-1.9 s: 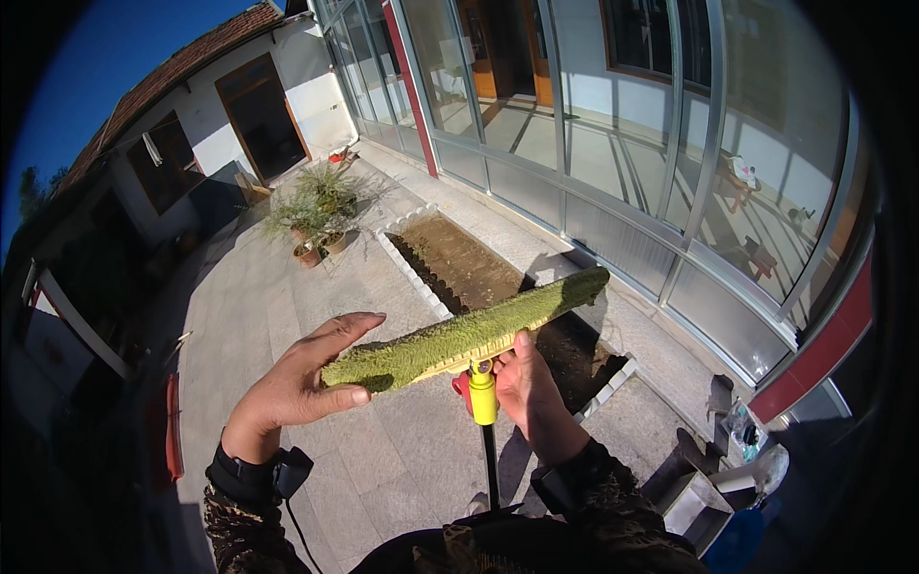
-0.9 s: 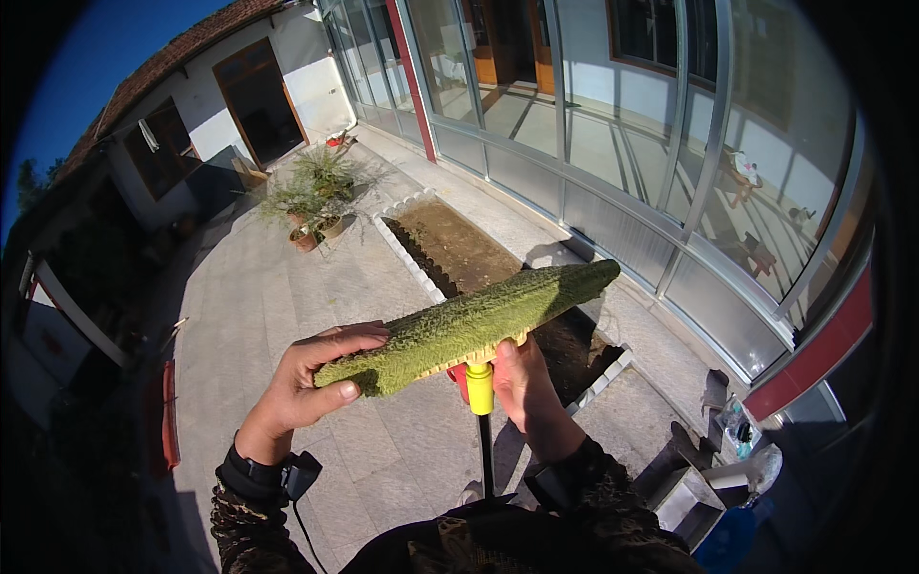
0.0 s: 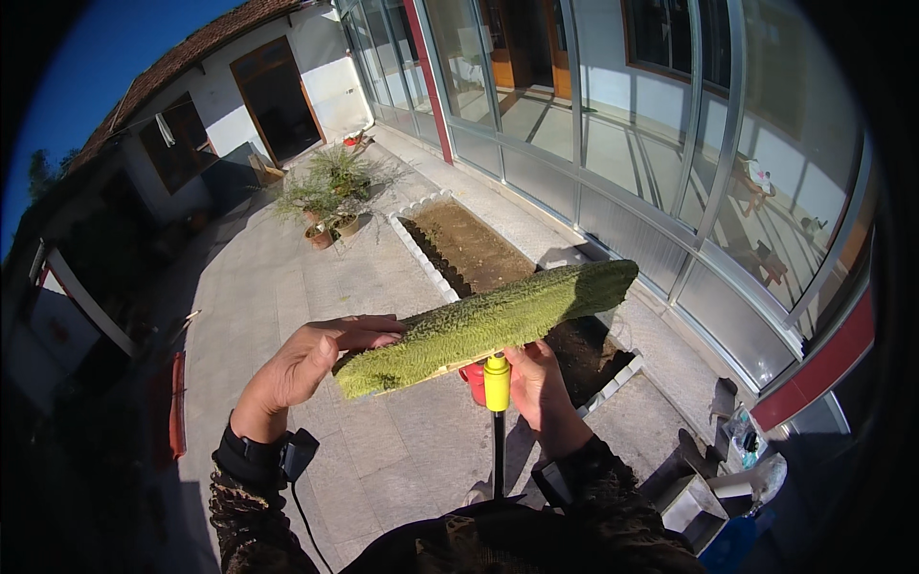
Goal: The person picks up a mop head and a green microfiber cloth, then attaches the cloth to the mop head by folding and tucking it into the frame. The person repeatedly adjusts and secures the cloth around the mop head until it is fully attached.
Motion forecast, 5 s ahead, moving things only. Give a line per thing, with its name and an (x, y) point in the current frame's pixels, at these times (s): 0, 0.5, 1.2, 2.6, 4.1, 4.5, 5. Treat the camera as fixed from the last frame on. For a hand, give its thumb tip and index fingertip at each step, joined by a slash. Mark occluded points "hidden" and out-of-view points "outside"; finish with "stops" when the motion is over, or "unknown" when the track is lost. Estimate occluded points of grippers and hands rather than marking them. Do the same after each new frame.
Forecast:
green microfiber cloth: (485, 321) (491, 317) (495, 318) (501, 315) stops
left hand: (354, 359)/(394, 339) (371, 397)/(373, 382) (380, 424)/(384, 419) (407, 399)/(388, 320) (388, 381)/(401, 344) stops
right hand: (503, 351)/(506, 324) (506, 346)/(508, 323) (507, 347)/(509, 321) (511, 338)/(504, 322) (604, 262)/(599, 267) (541, 326)/(521, 327) (548, 317)/(523, 321)

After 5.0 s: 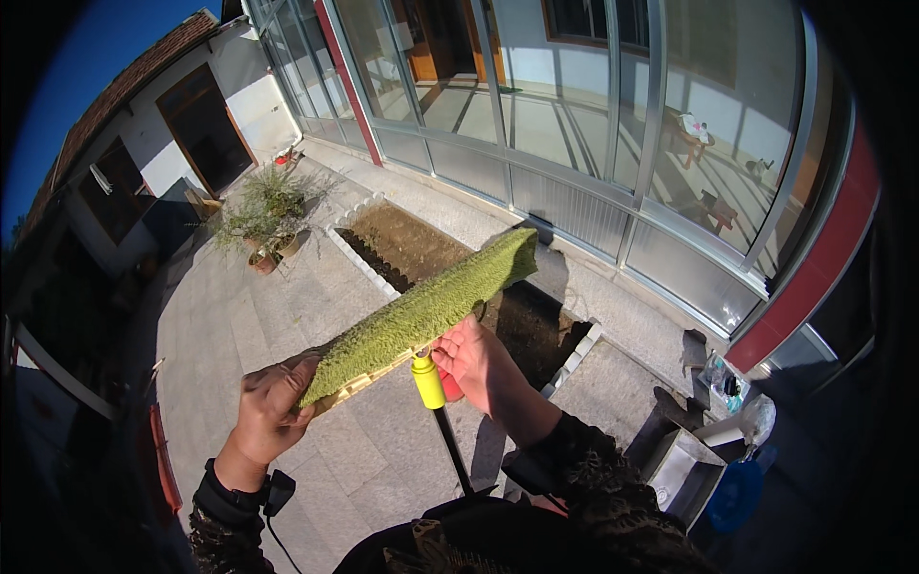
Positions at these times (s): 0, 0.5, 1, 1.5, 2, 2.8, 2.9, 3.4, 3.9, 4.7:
green microfiber cloth: (419, 314) (420, 313) (411, 309) (405, 308) (413, 295) (419, 309) (419, 308) (426, 303) (434, 300) (415, 318)
left hand: (313, 399)/(315, 358) (314, 404)/(316, 364) (320, 411)/(312, 369) (365, 375)/(342, 330) (359, 360)/(349, 336) (366, 364)/(357, 341) (365, 363)/(357, 342) (362, 365)/(358, 345) (364, 363)/(361, 340) (371, 364)/(370, 339)
right hand: (465, 311)/(443, 319) (445, 310)/(441, 313) (437, 298)/(439, 309) (425, 305)/(428, 303) (441, 301)/(433, 314) (457, 299)/(450, 252) (457, 300)/(438, 257) (495, 281)/(466, 254) (510, 261)/(477, 246) (453, 323)/(428, 302)

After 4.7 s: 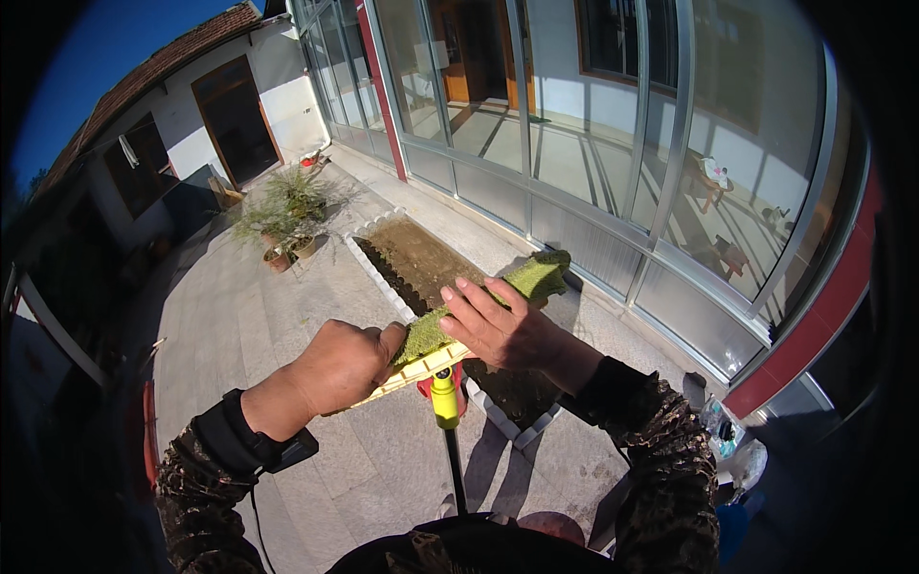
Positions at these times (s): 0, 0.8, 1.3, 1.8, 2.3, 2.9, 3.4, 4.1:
flat mop with yellow head and metal pole: (442, 380) (443, 378) (445, 383) (453, 379) (453, 382) (223, 311) (194, 344) (240, 325)
green microfiber cloth: (431, 330) (430, 332) (437, 347) (430, 348) (418, 350) (183, 247) (157, 281) (99, 308)
left hand: (383, 368)/(386, 344) (397, 364)/(394, 338) (415, 380)/(399, 365) (337, 373)/(351, 343) (329, 391)/(333, 368) (108, 312)/(120, 272) (220, 385)/(227, 372) (323, 335)/(334, 324)
right hand: (466, 338)/(445, 317) (468, 334)/(449, 309) (458, 363)/(451, 317) (466, 362)/(472, 317) (462, 357)/(477, 304) (266, 262)/(313, 153) (204, 313)/(205, 226) (109, 350)/(98, 233)

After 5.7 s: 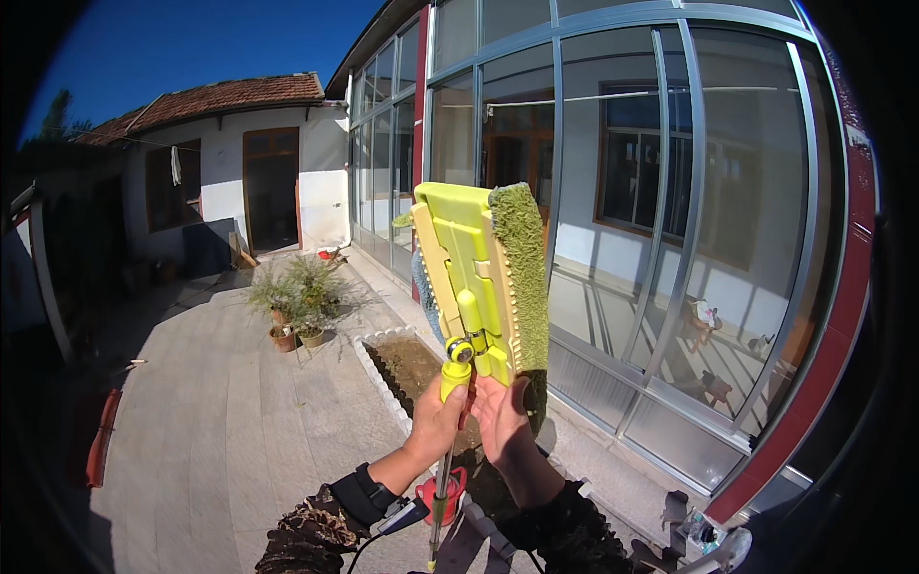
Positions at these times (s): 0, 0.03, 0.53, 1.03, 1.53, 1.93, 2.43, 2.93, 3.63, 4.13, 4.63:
flat mop with yellow head and metal pole: (458, 350) (458, 349) (451, 352) (449, 381) (424, 382) (448, 380) (473, 367) (492, 393) (511, 363) stops
green microfiber cloth: (523, 287) (521, 288) (503, 283) (449, 326) (421, 314) (444, 305) (471, 299) (477, 319) (524, 284) (529, 282) (533, 292)
left hand: (461, 385)/(466, 387) (460, 385)/(464, 387) (458, 388)/(454, 387) (451, 394)/(450, 384) (442, 394)/(439, 368) (442, 482)/(432, 451) (447, 386)/(438, 322) (360, 351)/(360, 321) (469, 377)/(467, 320) (468, 374)/(470, 323) (470, 378)/(475, 322)
right hand: (515, 377)/(469, 371) (522, 376)/(465, 370) (531, 352)/(458, 347) (487, 341)/(477, 307) (432, 356)/(431, 315) (452, 343)/(455, 319) (457, 364)/(471, 325) (494, 364)/(501, 333) (464, 366)/(521, 341) stops

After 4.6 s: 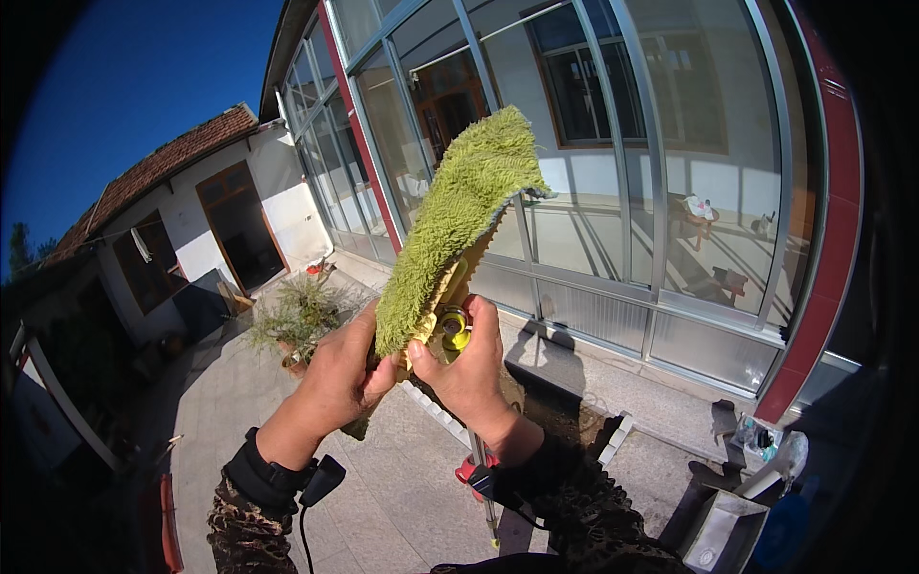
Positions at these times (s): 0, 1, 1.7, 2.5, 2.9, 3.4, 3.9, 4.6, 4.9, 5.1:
flat mop with yellow head and metal pole: (454, 330) (454, 332) (438, 334) (440, 355) (439, 351) (453, 353) (451, 357) (450, 366) (469, 371) (473, 370)
green microfiber cloth: (445, 237) (452, 239) (433, 204) (432, 229) (434, 227) (444, 232) (439, 228) (427, 222) (468, 213) (456, 216)
left hand: (398, 360)/(382, 294) (412, 354)/(390, 294) (417, 250)/(398, 185) (424, 282)/(396, 210) (423, 282)/(399, 210) (432, 292)/(409, 214) (428, 288)/(400, 244) (409, 288)/(390, 221) (459, 285)/(459, 189) (476, 294)/(507, 235)
right hand: (403, 347)/(461, 298) (418, 345)/(458, 297) (395, 360)/(449, 300) (398, 375)/(440, 320) (392, 368)/(445, 326) (427, 360)/(451, 337) (422, 360)/(448, 343) (470, 204)/(506, 178) (476, 183)/(494, 158) (489, 183)/(497, 154)

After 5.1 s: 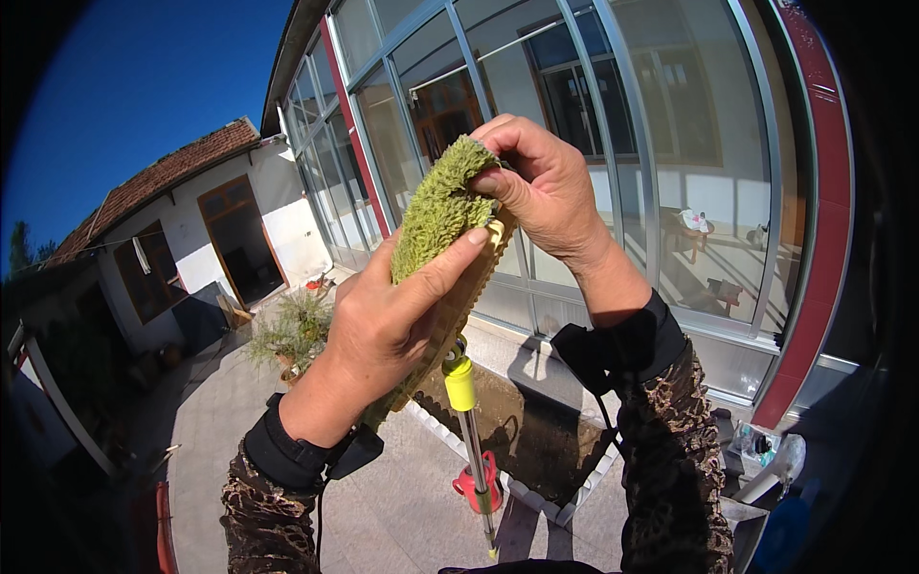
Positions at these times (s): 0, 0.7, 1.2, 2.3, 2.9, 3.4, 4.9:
flat mop with yellow head and metal pole: (454, 356) (474, 349) (470, 356) (471, 338) (473, 333) (476, 332) (494, 286)
green microfiber cloth: (438, 218) (407, 209) (401, 214) (436, 208) (433, 209) (440, 217) (472, 184)
left hand: (458, 290)/(482, 232) (415, 264)/(438, 225) (411, 271)/(433, 232) (450, 273)/(470, 223) (453, 269)/(474, 213) (452, 264)/(376, 176) (491, 285)/(453, 181)
right hand: (466, 188)/(475, 164) (480, 359)/(483, 350) (477, 344)/(493, 323) (432, 346)/(470, 307) (436, 340)/(471, 307) (438, 342)/(472, 312) (430, 340)/(457, 318)

